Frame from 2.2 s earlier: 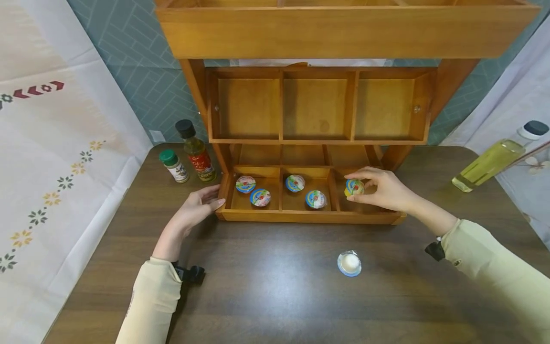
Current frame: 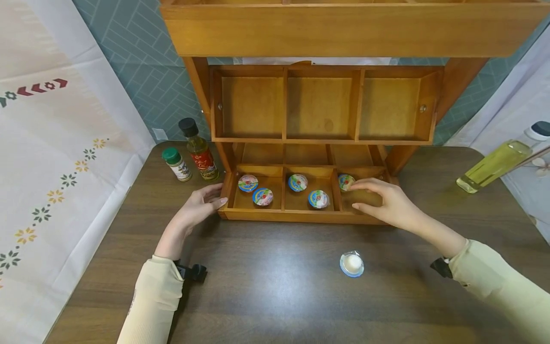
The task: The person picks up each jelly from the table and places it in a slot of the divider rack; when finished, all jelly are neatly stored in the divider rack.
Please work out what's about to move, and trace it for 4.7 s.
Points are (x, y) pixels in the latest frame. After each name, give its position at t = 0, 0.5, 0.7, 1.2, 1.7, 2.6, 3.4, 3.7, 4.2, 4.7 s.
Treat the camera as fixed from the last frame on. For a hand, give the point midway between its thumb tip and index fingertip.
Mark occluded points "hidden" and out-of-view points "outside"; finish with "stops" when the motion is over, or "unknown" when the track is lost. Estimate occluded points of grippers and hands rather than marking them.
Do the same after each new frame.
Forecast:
white jelly cup with blue-rimmed lid: (352, 264) (352, 264) (352, 264) (352, 264) (351, 263) (358, 259) (374, 244) (379, 232) (385, 203) (378, 195)
right hand: (351, 198) (353, 229) (351, 243) (346, 265) (346, 269) (349, 264) (363, 251) (368, 239) (378, 207) (370, 198)

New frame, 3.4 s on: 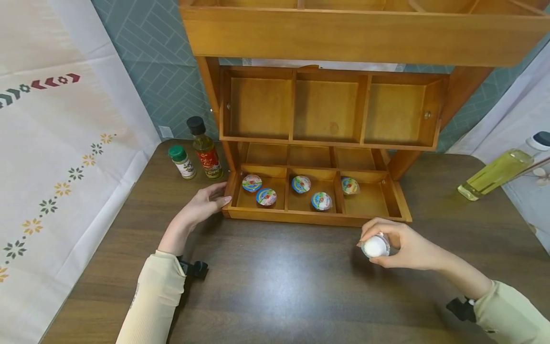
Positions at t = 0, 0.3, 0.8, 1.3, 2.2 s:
white jelly cup with blue-rimmed lid: (376, 247) (381, 235) (388, 206) (380, 199) (372, 202)
right hand: (365, 253) (370, 241) (381, 211) (372, 201) (369, 204)

